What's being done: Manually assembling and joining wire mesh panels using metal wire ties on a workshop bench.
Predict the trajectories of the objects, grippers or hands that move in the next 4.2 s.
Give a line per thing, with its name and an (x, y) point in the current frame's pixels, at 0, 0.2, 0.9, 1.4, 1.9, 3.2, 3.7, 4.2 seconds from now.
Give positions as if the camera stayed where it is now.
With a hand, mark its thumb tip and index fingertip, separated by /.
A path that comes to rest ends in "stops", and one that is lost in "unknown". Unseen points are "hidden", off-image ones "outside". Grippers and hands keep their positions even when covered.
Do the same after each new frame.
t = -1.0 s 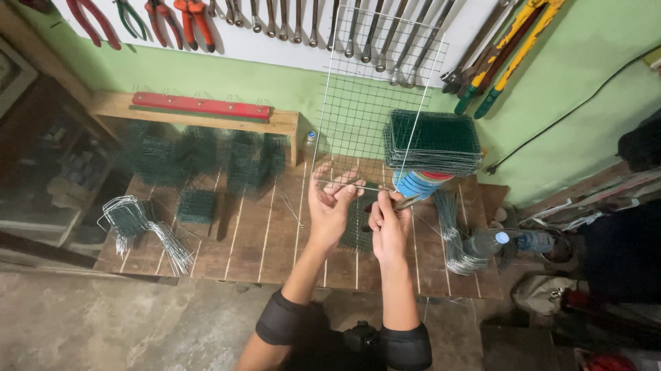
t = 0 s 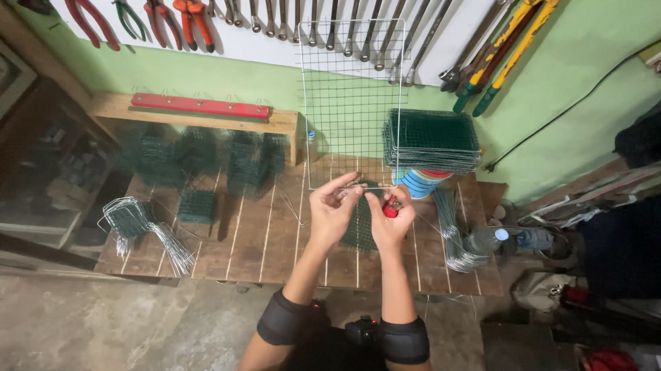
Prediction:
wire mesh panel with metal frame: (352, 106) (355, 105) (342, 93) (336, 96) (336, 96) (334, 106) (327, 107) (323, 107)
small red-handled pliers: (393, 206) (392, 206) hidden hidden hidden (372, 195) stops
right hand: (368, 195)/(383, 193) (369, 195)/(382, 196) (373, 197)/(364, 193) (366, 191)/(358, 203) (369, 192)/(359, 195) (369, 193)/(375, 189) (367, 192)/(368, 187) (367, 195)/(373, 203)

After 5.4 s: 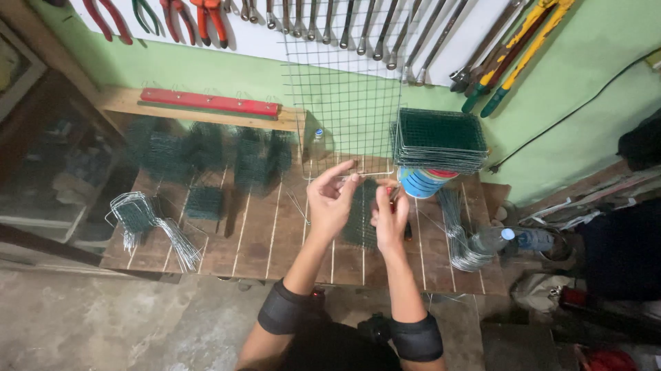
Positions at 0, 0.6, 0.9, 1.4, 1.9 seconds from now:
wire mesh panel with metal frame: (347, 91) (366, 104) (380, 105) (375, 107) (373, 104)
left hand: (355, 178)/(352, 162) (351, 187)/(343, 166) (342, 187)/(339, 168) (340, 196)/(336, 166) (339, 189)/(331, 166)
right hand: (381, 188)/(381, 186) (381, 187)/(372, 187) (384, 190)/(375, 189) (383, 192)/(377, 197) (379, 190)/(370, 197)

